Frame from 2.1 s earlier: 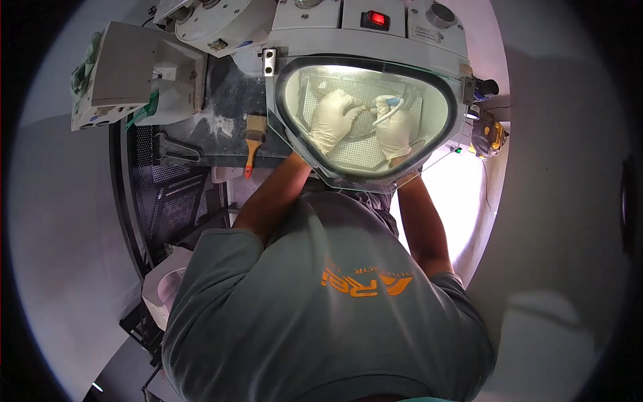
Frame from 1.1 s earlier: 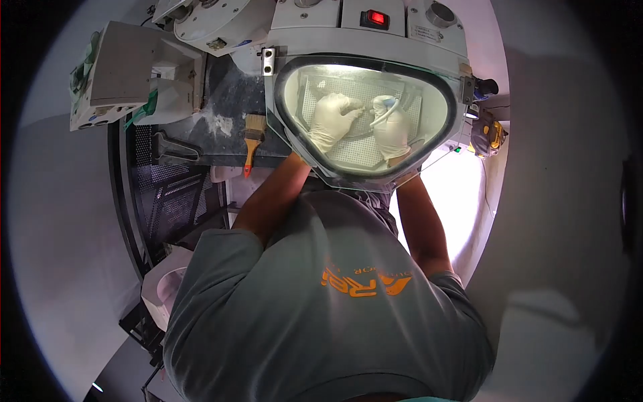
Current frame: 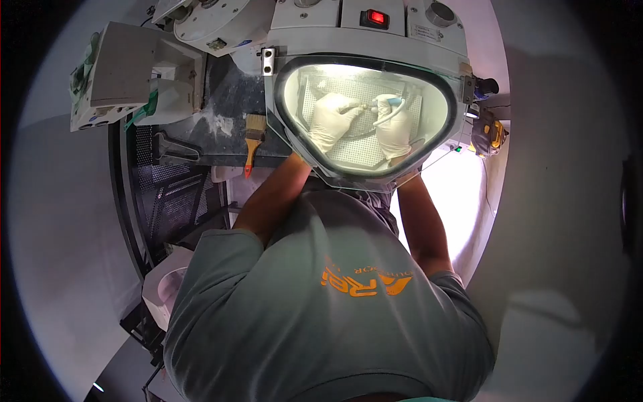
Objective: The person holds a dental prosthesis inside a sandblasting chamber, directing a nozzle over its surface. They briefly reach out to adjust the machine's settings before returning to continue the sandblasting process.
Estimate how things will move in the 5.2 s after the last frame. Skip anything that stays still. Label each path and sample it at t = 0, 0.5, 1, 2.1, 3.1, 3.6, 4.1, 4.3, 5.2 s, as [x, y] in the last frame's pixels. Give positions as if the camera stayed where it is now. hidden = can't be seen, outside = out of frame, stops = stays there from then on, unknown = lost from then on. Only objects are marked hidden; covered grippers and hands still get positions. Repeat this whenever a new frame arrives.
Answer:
blue sandblasting nozzle pen with hose: [393, 103] [389, 104] [385, 92] [384, 91] [388, 93] [389, 96] stops

